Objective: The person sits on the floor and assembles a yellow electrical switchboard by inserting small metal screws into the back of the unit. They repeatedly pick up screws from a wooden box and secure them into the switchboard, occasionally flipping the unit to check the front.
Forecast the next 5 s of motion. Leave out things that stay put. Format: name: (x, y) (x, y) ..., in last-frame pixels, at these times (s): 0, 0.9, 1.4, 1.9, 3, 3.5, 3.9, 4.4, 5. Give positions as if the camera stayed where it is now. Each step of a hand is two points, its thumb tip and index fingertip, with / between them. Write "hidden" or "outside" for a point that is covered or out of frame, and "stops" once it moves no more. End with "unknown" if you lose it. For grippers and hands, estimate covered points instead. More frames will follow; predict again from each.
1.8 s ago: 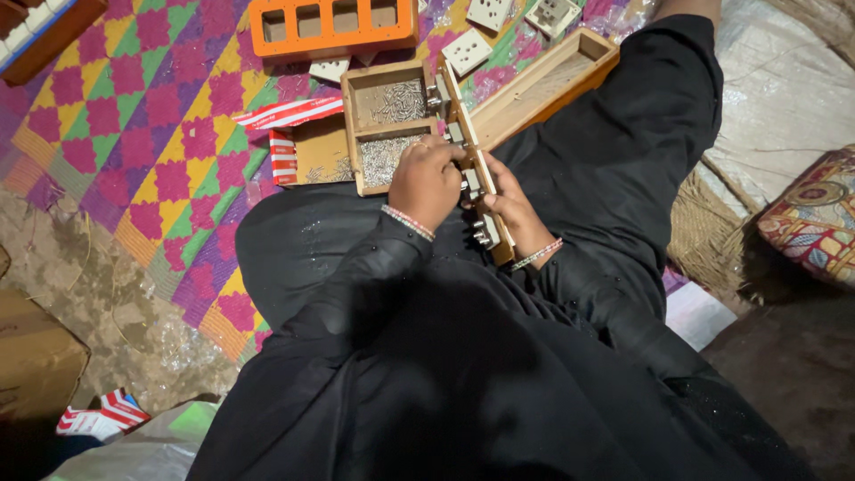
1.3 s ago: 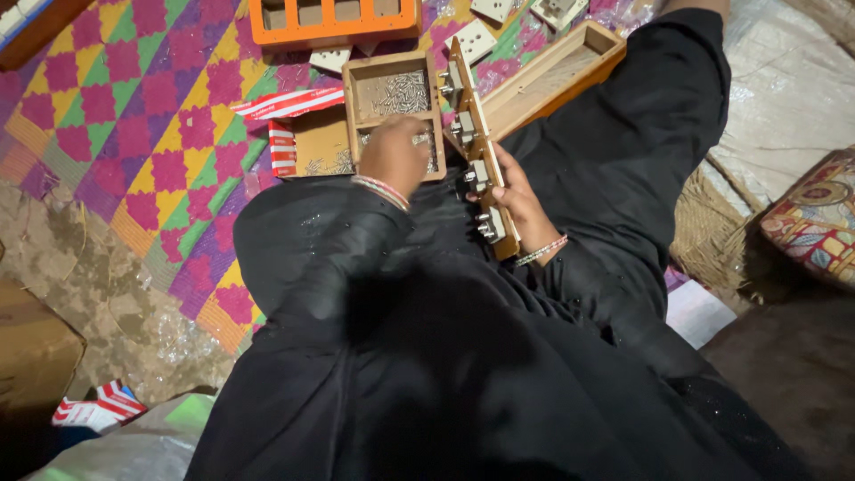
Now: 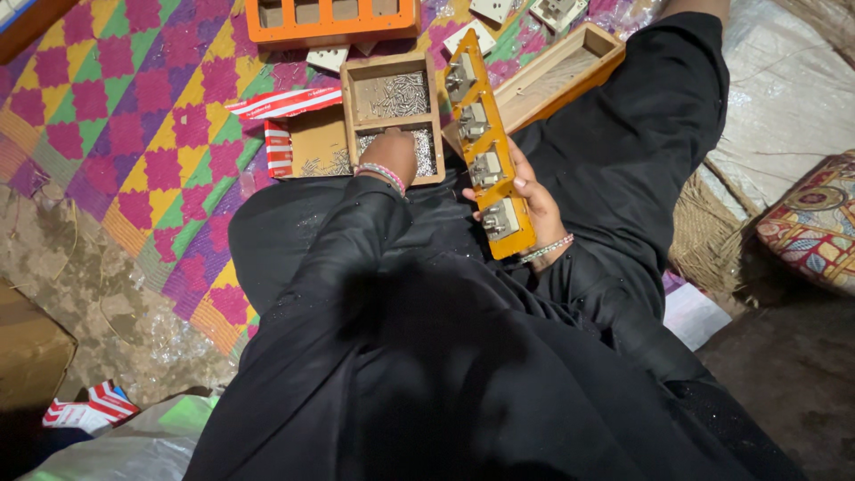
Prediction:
left hand: (404, 147)/(404, 144) (433, 153)/(430, 154) (463, 155)/(466, 158) (463, 155)/(467, 158) (459, 159)/(457, 153) (455, 161)/(459, 154) (455, 161)/(459, 154) (465, 157)/(466, 149) (466, 155)/(465, 153)

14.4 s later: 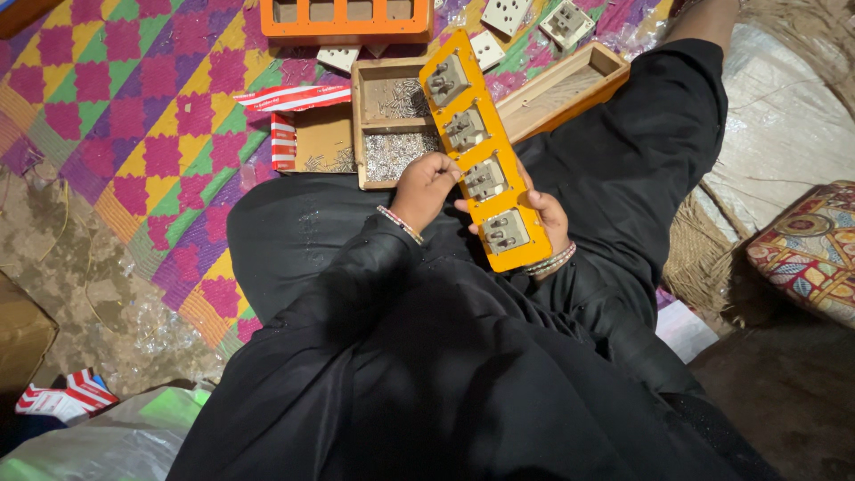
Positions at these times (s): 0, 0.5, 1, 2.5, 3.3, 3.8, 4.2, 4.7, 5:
left hand: (456, 173)/(455, 176) (456, 171)/(458, 175) (460, 176)/(456, 171) (422, 152)/(424, 153) (427, 151)/(427, 150) (436, 157)/(432, 159) (462, 164)/(461, 164) stops
right hand: (533, 195)/(495, 151) (530, 195)/(492, 151) (532, 194)/(496, 150) (539, 189)/(507, 150) (539, 184)/(497, 155) (531, 175)/(483, 157) stops

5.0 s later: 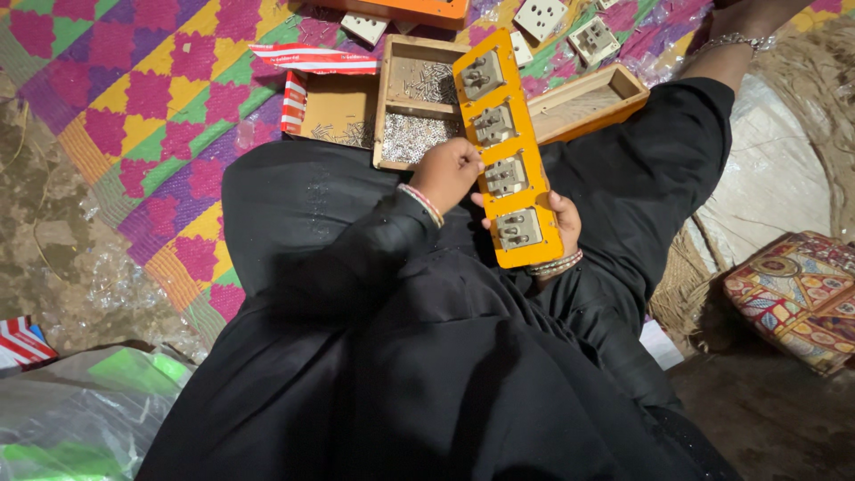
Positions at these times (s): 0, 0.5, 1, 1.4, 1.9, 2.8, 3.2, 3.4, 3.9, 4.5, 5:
yellow switchboard panel with white switches and sockets: (505, 150) (509, 150) (512, 152) (511, 151) (511, 153) (481, 158) (486, 155) (483, 155) (481, 148) (510, 141) (521, 144)
left hand: (479, 164)/(473, 164) (483, 170)/(484, 166) (480, 167)/(479, 154) (480, 169)/(477, 157) (481, 173)/(477, 159) (456, 179)/(470, 169) (473, 193)/(479, 192) (470, 195)/(477, 193) (464, 180)/(465, 181) (438, 164)/(441, 157) (436, 141)/(432, 136)
right hand: (555, 193)/(502, 169) (559, 194)/(504, 170) (561, 195)/(509, 170) (559, 197)/(508, 170) (560, 199)/(510, 169) (483, 244)/(502, 179) (486, 240)/(491, 174) (485, 240)/(490, 180) (484, 242)/(549, 178) (507, 229)/(552, 184) (509, 231)/(560, 190)

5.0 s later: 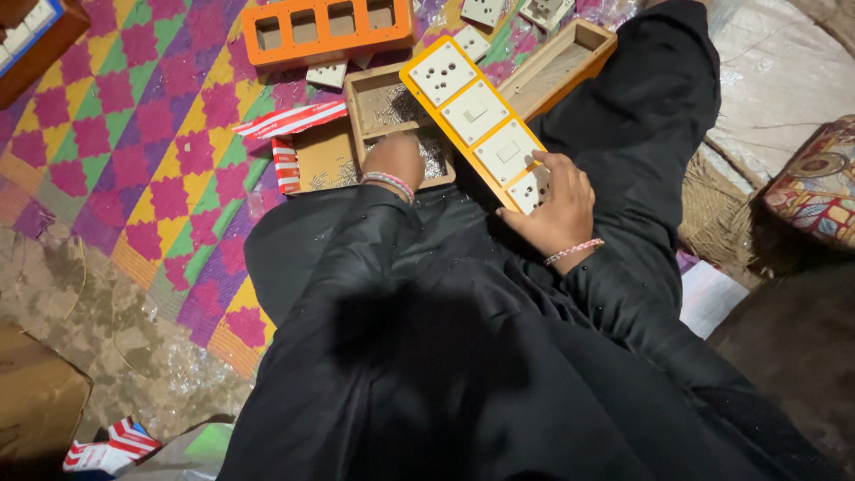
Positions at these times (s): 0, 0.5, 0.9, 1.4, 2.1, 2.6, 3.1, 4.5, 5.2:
yellow switchboard panel with white switches and sockets: (484, 128) (482, 125) (477, 134) (474, 138) (467, 149) (464, 154) (472, 147) (460, 137) (494, 130)
left hand: (415, 152)/(411, 147) (318, 139)/(312, 140) (335, 174)/(328, 174) (343, 167)/(335, 168) (437, 182)/(435, 178) (490, 198)/(483, 196) (488, 215)/(496, 188) (479, 174)/(475, 181) (409, 161)/(409, 156)
right hand: (505, 213)/(538, 157) (502, 213)/(539, 159) (503, 216)/(533, 162) (505, 221)/(526, 163) (500, 227)/(512, 180) (502, 229)/(510, 186) (503, 220)/(524, 176) (495, 218)/(496, 184) (525, 182)/(519, 160)

